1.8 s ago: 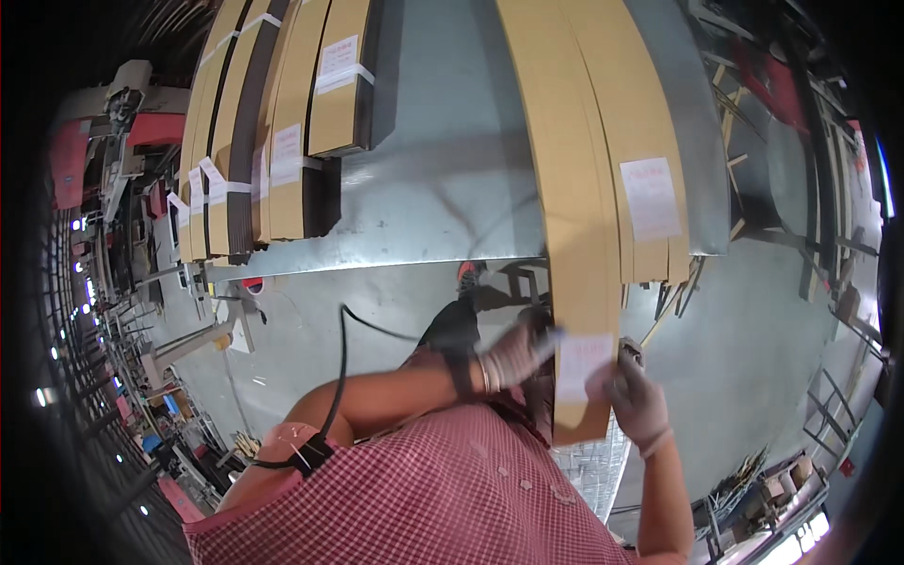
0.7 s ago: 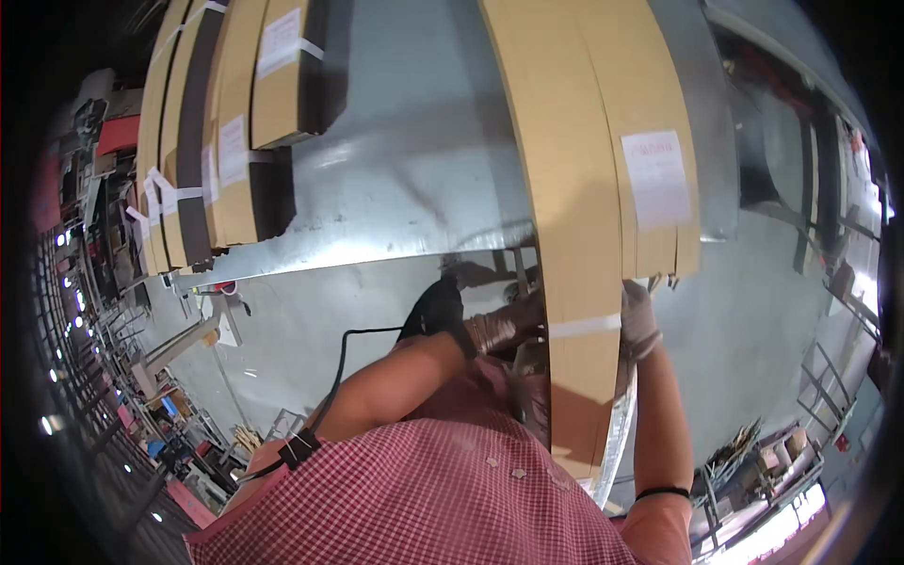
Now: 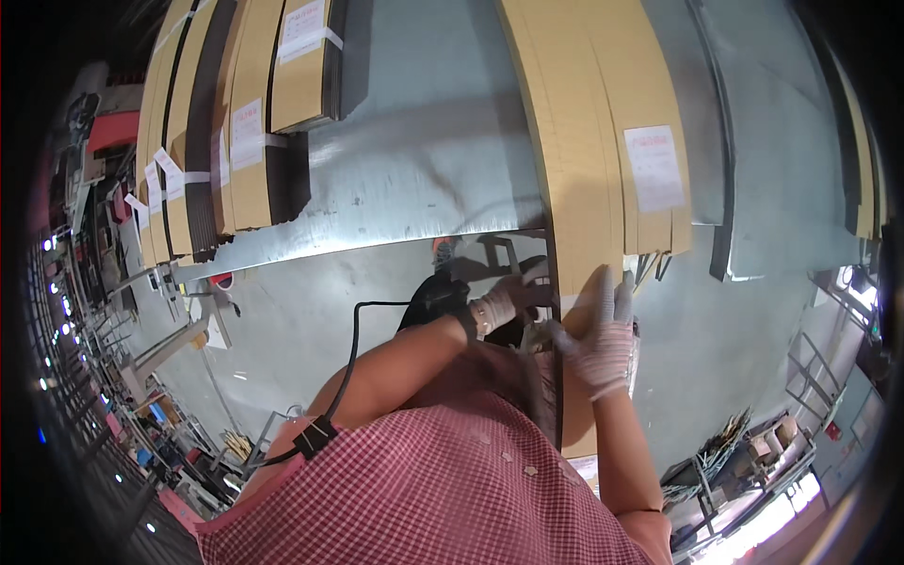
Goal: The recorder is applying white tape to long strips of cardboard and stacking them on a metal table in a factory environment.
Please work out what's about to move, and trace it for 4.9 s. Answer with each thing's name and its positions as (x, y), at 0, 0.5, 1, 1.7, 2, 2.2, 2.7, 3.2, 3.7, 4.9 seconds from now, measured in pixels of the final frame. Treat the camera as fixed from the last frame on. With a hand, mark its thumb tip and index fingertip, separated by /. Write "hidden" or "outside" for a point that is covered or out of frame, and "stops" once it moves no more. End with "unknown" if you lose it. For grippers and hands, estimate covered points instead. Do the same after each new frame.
wide cardboard strip bundle: (585, 240) (585, 240) (585, 240) (589, 344) (590, 322) (590, 322) (590, 322) (590, 322) (590, 322) outside
white tape roll: (538, 294) (565, 309) (633, 298) (600, 327) (581, 342) (667, 302) (553, 289) (549, 305) (583, 303) hidden
left hand: (548, 291)/(553, 293) (580, 321)/(579, 291) (570, 287)/(552, 266) (590, 304)/(579, 272) (560, 354)/(560, 333) (533, 322)/(534, 318) (557, 310)/(564, 301) (543, 304)/(538, 295) (572, 300)/(579, 278) unknown
right hand: (566, 321)/(615, 268) (554, 336)/(580, 291) (629, 290)/(630, 274) (615, 315)/(619, 289) (582, 385)/(575, 353) (648, 309)/(639, 303) (612, 313)/(640, 286) (562, 320)/(624, 267) (586, 321)/(643, 267) (533, 368)/(540, 314)

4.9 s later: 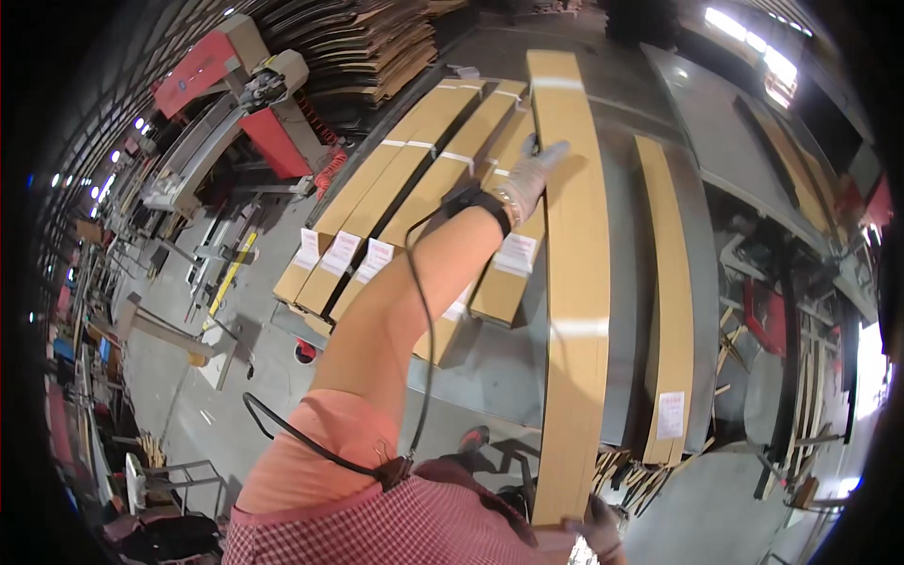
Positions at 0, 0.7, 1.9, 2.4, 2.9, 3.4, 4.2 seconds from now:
wide cardboard strip bundle: (576, 268) (531, 218) stops
bundle of narrow cardboard strips: (674, 290) (674, 290) (639, 358) (638, 388) (644, 393) (646, 392) (657, 398)
white tape roll: hidden (713, 407) (646, 477) (643, 497) (660, 481) (654, 474) (671, 494)
single narrow cardboard strip stack: hidden hidden hidden hidden (632, 386) (635, 362) (620, 353)
left hand: (560, 152)/(557, 146) (530, 325)/(532, 306) (605, 466)/(592, 458) (622, 469)/(604, 473) (603, 493)/(595, 487) (621, 420)/(610, 418) (638, 504)/(630, 486)
right hand: (564, 517)/(575, 487) (699, 397)/(699, 389) (640, 473)/(638, 464) (633, 491)/(629, 486) (652, 480)/(660, 467) (639, 475)/(651, 459) (663, 511)/(670, 470)

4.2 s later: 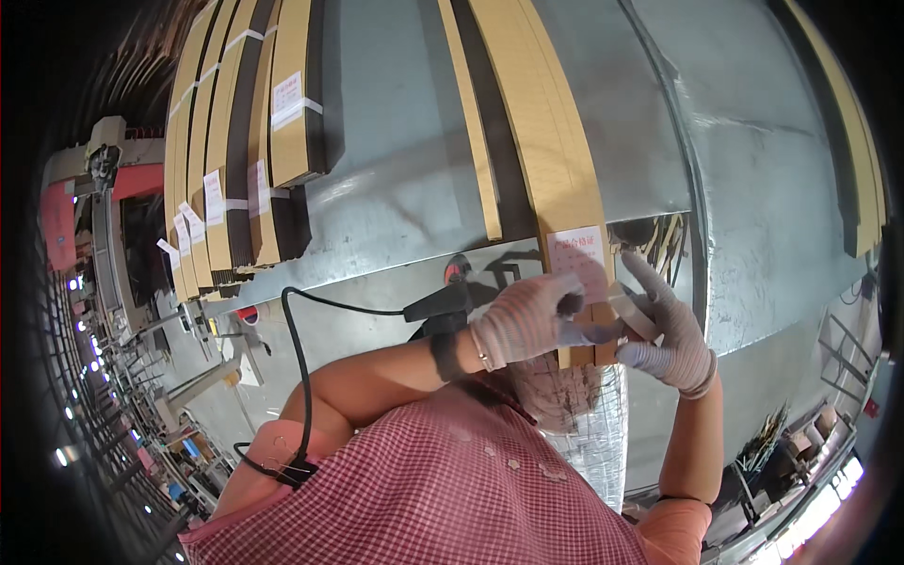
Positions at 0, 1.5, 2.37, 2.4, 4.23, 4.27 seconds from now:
bundle of narrow cardboard strips: (551, 155) (551, 155) (550, 171) (555, 175) (554, 235) (554, 235)
white tape roll: (634, 314) (564, 300) hidden hidden (616, 297) (615, 295)
left hand: (593, 333)/(575, 302) (554, 305)/(555, 295) (554, 300)/(545, 295) (560, 328)/(553, 319) (556, 308)/(548, 279) (558, 309)/(549, 280)
right hand: (620, 357)/(627, 264) (557, 311)/(590, 251) (610, 313)/(615, 283) (613, 334)/(616, 307) (588, 300)/(587, 291) (595, 290)/(594, 283)

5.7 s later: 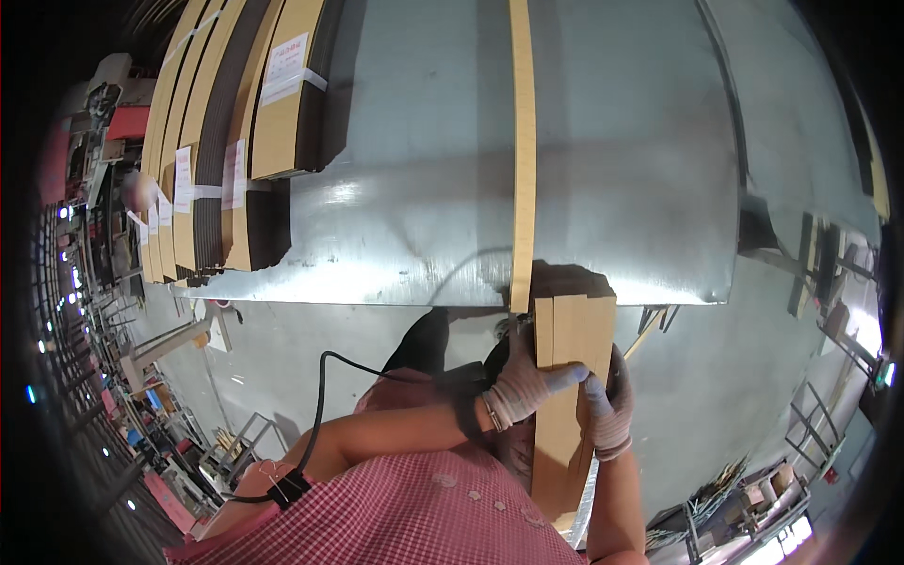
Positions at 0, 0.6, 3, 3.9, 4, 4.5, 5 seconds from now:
bundle of narrow cardboard strips: (569, 403) (571, 411) (449, 468) (569, 419) (574, 412) (574, 418) (574, 397)
white tape roll: hidden (701, 285) hidden (690, 239) stops
left hand: (580, 367)/(561, 323) (577, 378)/(570, 341) (450, 435)/(460, 445) (578, 400)/(575, 369) (586, 374)/(579, 337) (580, 388)/(573, 353) (589, 393)/(576, 357)
right hand: (591, 380)/(601, 341) (673, 288)/(695, 256) (446, 444)/(459, 434) (583, 432)/(619, 372) (600, 392)/(632, 343) (596, 393)/(598, 347) (591, 408)/(593, 375)

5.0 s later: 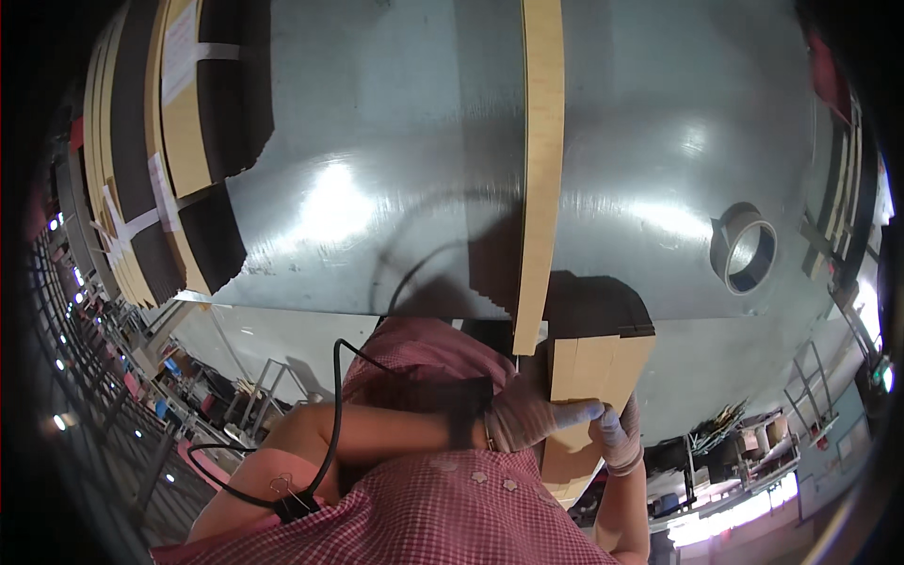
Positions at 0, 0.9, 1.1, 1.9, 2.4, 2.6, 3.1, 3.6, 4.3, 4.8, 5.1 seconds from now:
bundle of narrow cardboard strips: (583, 417) (578, 425) (580, 415) (583, 433) (579, 444) (578, 438) (583, 441) (573, 444) (561, 465) (543, 460) (540, 454)
left hand: (599, 410)/(590, 358) (594, 417)/(591, 357) (593, 402)/(593, 361) (584, 383)/(582, 341) (584, 391)/(581, 339) (538, 450)/(548, 401) (593, 329)/(629, 272) (588, 323)/(616, 258) (578, 430)/(616, 379) (564, 421)/(593, 372) (561, 415)/(589, 370)
right hand: (600, 418)/(606, 368) (602, 419)/(635, 394) (602, 414)/(632, 388) (591, 406)/(608, 381) (598, 408)/(610, 386) (600, 401)/(603, 381) (593, 381)/(623, 366) (600, 369)/(624, 354) (580, 501)/(588, 500) (533, 500)/(532, 485) (532, 508)/(533, 496)

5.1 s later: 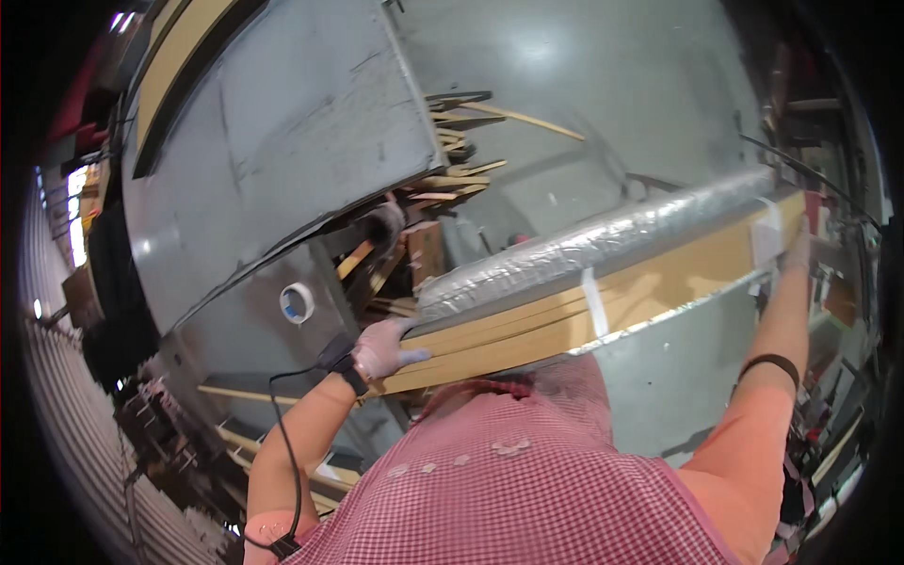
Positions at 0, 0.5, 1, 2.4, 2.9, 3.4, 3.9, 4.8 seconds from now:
bundle of narrow cardboard strips: (590, 305) (587, 317) (592, 313) (419, 338) (420, 336) (415, 342) stops
left hand: (430, 356)/(417, 327) (427, 361)/(417, 328) (424, 359)/(414, 326) (381, 353)/(394, 338) (384, 350)/(400, 339) (386, 353)/(397, 340) (399, 402)/(413, 398) (408, 353)/(402, 333)
right hand: (807, 216)/(796, 211) (802, 212)/(793, 213) (799, 203)/(793, 209) (379, 344)/(392, 310) (381, 343)/(395, 315) (366, 348)/(383, 318) (321, 300)/(307, 303) (368, 315)/(390, 318)

